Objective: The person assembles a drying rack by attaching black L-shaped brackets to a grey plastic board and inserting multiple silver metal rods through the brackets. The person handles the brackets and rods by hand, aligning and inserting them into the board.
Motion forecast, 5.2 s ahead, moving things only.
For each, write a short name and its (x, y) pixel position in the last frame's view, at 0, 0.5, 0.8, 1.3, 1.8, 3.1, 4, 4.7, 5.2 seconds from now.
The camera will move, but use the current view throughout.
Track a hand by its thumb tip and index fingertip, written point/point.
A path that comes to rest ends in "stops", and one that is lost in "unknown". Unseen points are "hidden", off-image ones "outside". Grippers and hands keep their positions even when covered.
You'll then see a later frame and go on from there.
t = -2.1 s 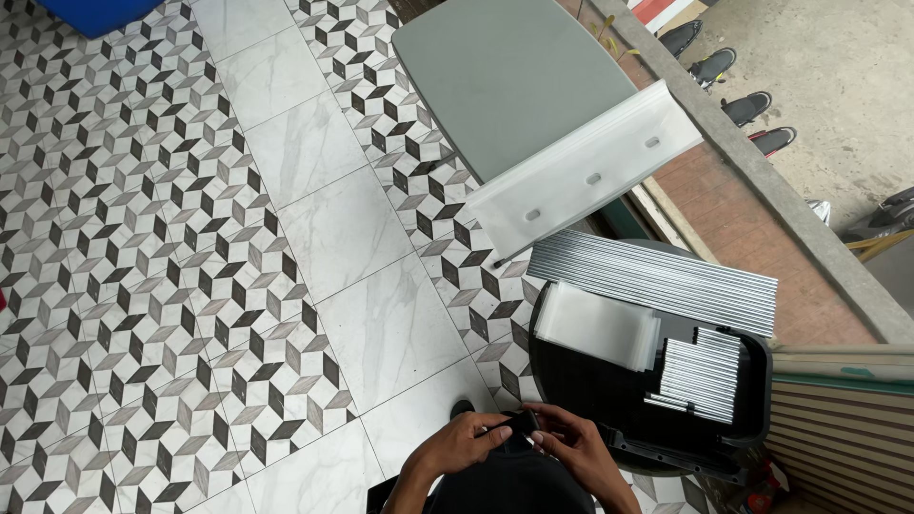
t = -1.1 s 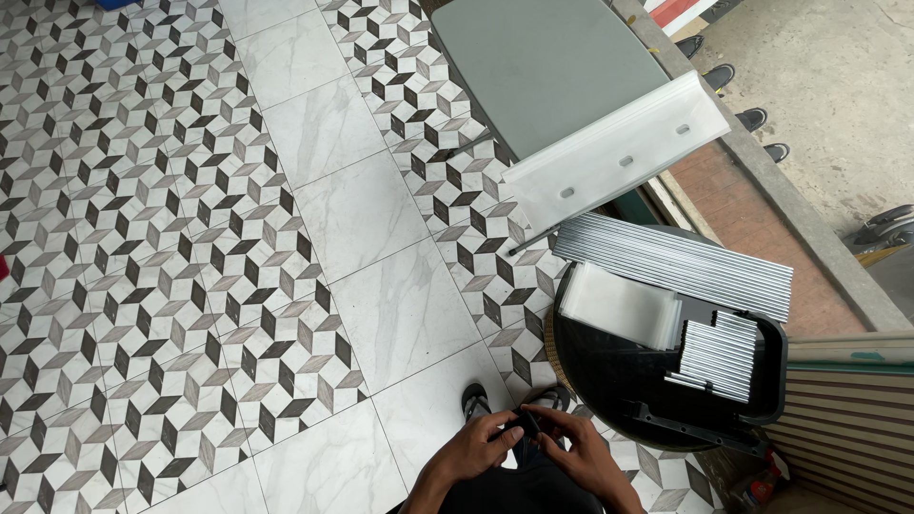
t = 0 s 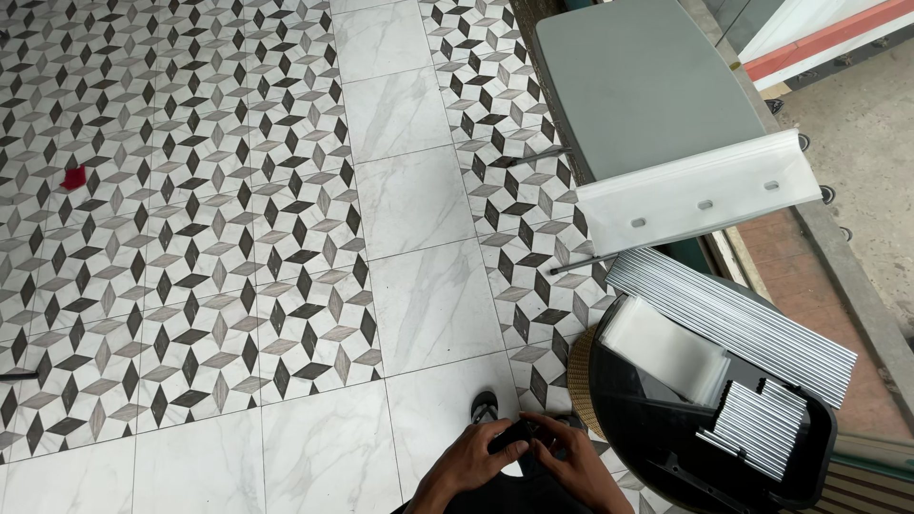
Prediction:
black plastic bracket: (511, 434) (509, 436) (512, 433) (521, 435) (569, 457) (603, 476) (610, 487) (614, 508) outside
left hand: (526, 441)/(512, 453) (526, 438)/(513, 454) (529, 437)/(514, 452) (541, 440)/(517, 454) (592, 458)/(551, 486) (611, 491)/(624, 478) (630, 498)/(628, 493) (635, 504)/outside outside
right hand: (529, 442)/(522, 415) (532, 442)/(525, 414) (537, 443)/(529, 418) (592, 449)/(586, 429) (659, 448)/(648, 433) (712, 445)/(683, 471) (716, 448)/(685, 474) (708, 461)/(692, 461) (720, 441)/(715, 446)

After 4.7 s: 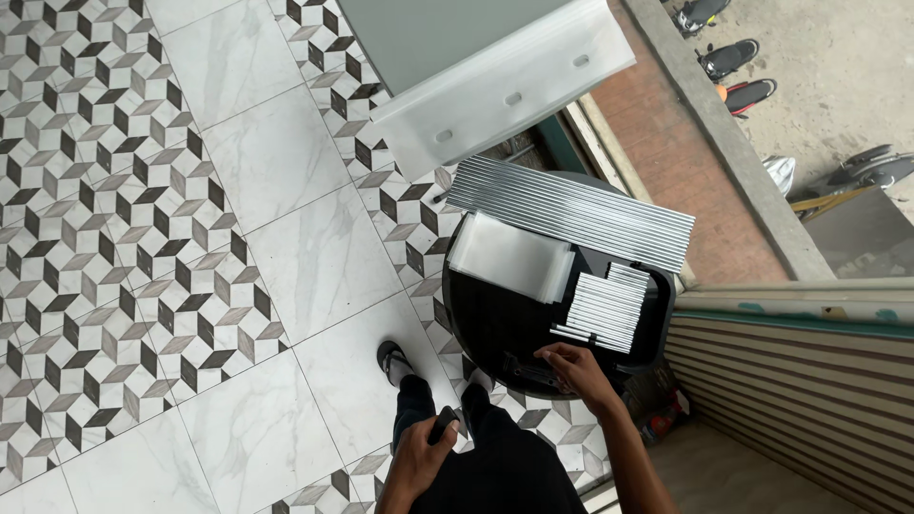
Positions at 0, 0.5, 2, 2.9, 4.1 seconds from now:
black plastic bracket: (443, 425) (446, 443) (322, 388) (178, 383) (122, 172)
short silver metal rod: (570, 334) (592, 329) (377, 386) (259, 371) (190, 184)
left hand: (457, 418)/(438, 450) (460, 437)/(442, 470) (344, 384)/(341, 376) (194, 380)/(198, 374) (129, 165)/(138, 169)
right hand: (548, 356)/(539, 358) (592, 326)/(587, 332) (376, 395)/(378, 373) (264, 376)/(264, 369) (187, 185)/(201, 192)

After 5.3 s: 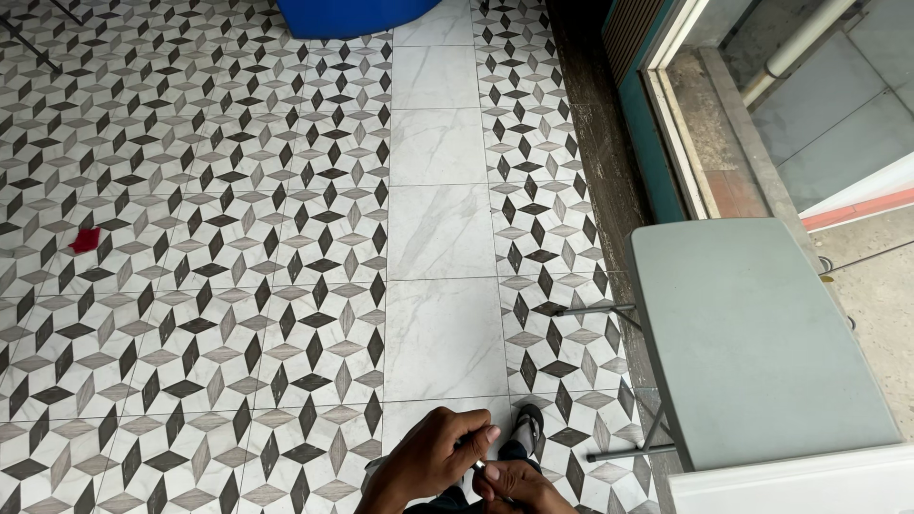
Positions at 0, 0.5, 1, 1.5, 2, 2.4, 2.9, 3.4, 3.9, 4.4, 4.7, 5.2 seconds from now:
black plastic bracket: (464, 445) (564, 360) (592, 298) (616, 245) (647, 272) (732, 374) outside outside outside outside outside outside
short silver metal rod: (483, 468) (553, 398) (583, 363) (717, 281) (764, 242) (877, 379) outside outside outside outside outside outside
left hand: (497, 428)/(466, 448) (590, 341)/(573, 351) (627, 302)/(605, 320) (574, 232)/(554, 249) (612, 271)/(615, 306) (692, 366)/(687, 403) outside outside outside outside outside outside
right hand: (488, 462)/(493, 493) (552, 401)/(538, 391) (583, 356)/(569, 369) (742, 273)/(689, 279) (567, 351)/(575, 347) (630, 414)/(644, 415) outside outside outside outside outside outside

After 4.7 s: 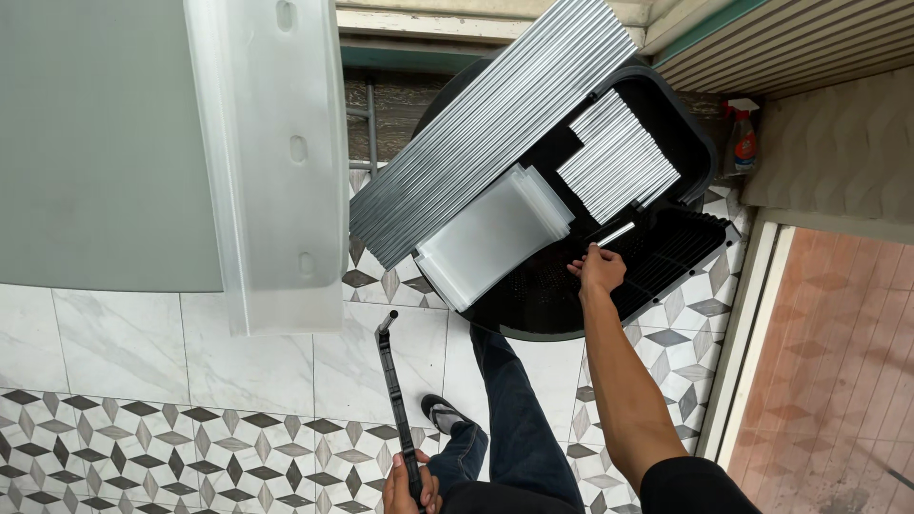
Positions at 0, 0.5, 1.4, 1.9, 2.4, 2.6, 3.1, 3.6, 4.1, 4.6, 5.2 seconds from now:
black plastic bracket: (398, 414) outside outside outside outside outside outside outside outside outside outside
short silver metal rod: (387, 321) (256, 449) outside outside outside outside outside outside outside outside outside
short silver metal rod: (614, 236) (449, 421) outside outside outside outside outside outside outside outside outside
left hand: (393, 455)/(425, 459) outside outside outside outside outside outside outside outside outside outside
right hand: (595, 242)/(594, 249) (424, 497)/(430, 509) outside outside outside outside outside outside outside outside outside

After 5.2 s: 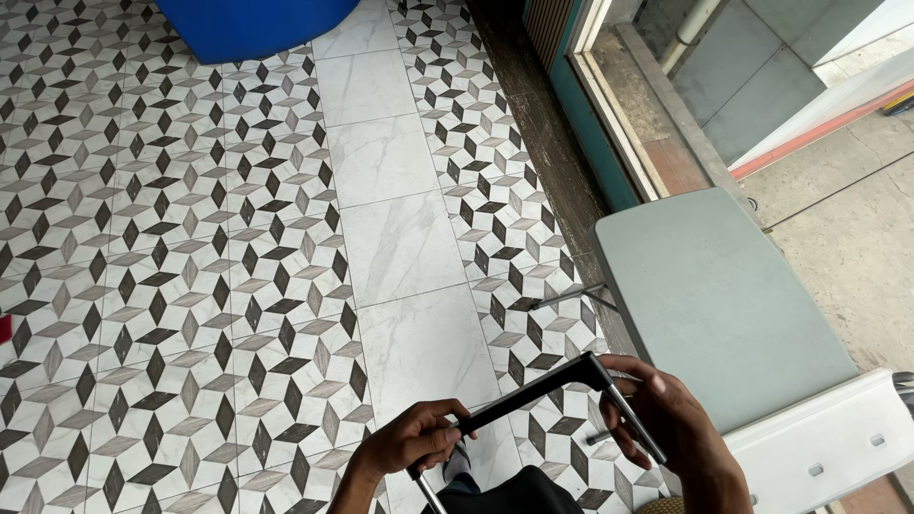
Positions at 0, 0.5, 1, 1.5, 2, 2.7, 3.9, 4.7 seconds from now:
black plastic bracket: (503, 407) (469, 423) (470, 441) (502, 454) (570, 439) (683, 292) (718, 201) (620, 232)
short silver metal rod: (636, 423) (543, 452) (564, 450) (599, 430) (645, 412) (779, 337) (781, 283) (688, 248)
short silver metal rod: (431, 495) (438, 488) (417, 474) (435, 500) (497, 489) (551, 359) (585, 241) (543, 295)
left hand: (455, 432)/(470, 437) (533, 428)/(539, 423) (574, 440)/(552, 442) (613, 409)/(586, 412) (657, 394)/(637, 394) (554, 299)/(565, 302) (600, 196)/(608, 203) (550, 256)/(552, 252)
right hand: (653, 373)/(594, 367) (547, 449)/(527, 463) (554, 456)/(549, 486) (577, 436)/(559, 451) (626, 416)/(638, 442) (764, 329)/(734, 325) (787, 279)/(787, 263) (713, 315)/(705, 315)

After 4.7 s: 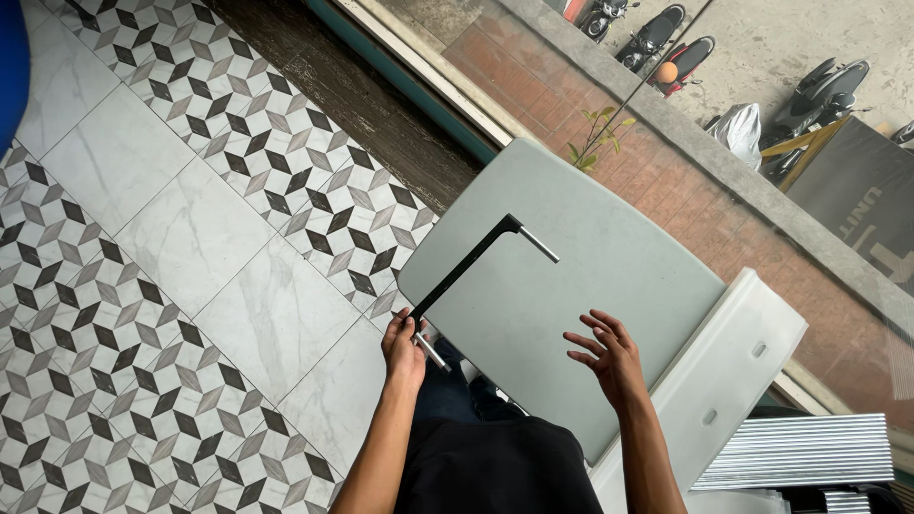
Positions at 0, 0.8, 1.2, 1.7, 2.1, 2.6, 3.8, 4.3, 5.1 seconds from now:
black plastic bracket: (457, 270) (487, 199) (487, 190) (481, 174) (481, 174) (481, 174) (481, 174) (481, 174) hidden
short silver metal rod: (538, 244) (552, 182) (549, 170) (523, 155) (523, 155) (523, 155) (523, 155) (523, 155) hidden
short silver metal rod: (431, 353) (465, 267) (461, 256) (454, 265) stops
left hand: (410, 318)/(409, 309) (449, 248)/(450, 235) (447, 255)/(443, 236) (578, 429)/(587, 430) outside outside outside outside outside
right hand: (598, 327)/(592, 311) (540, 354)/(532, 344) (551, 379)/(545, 367) outside/(608, 502) outside outside outside outside outside

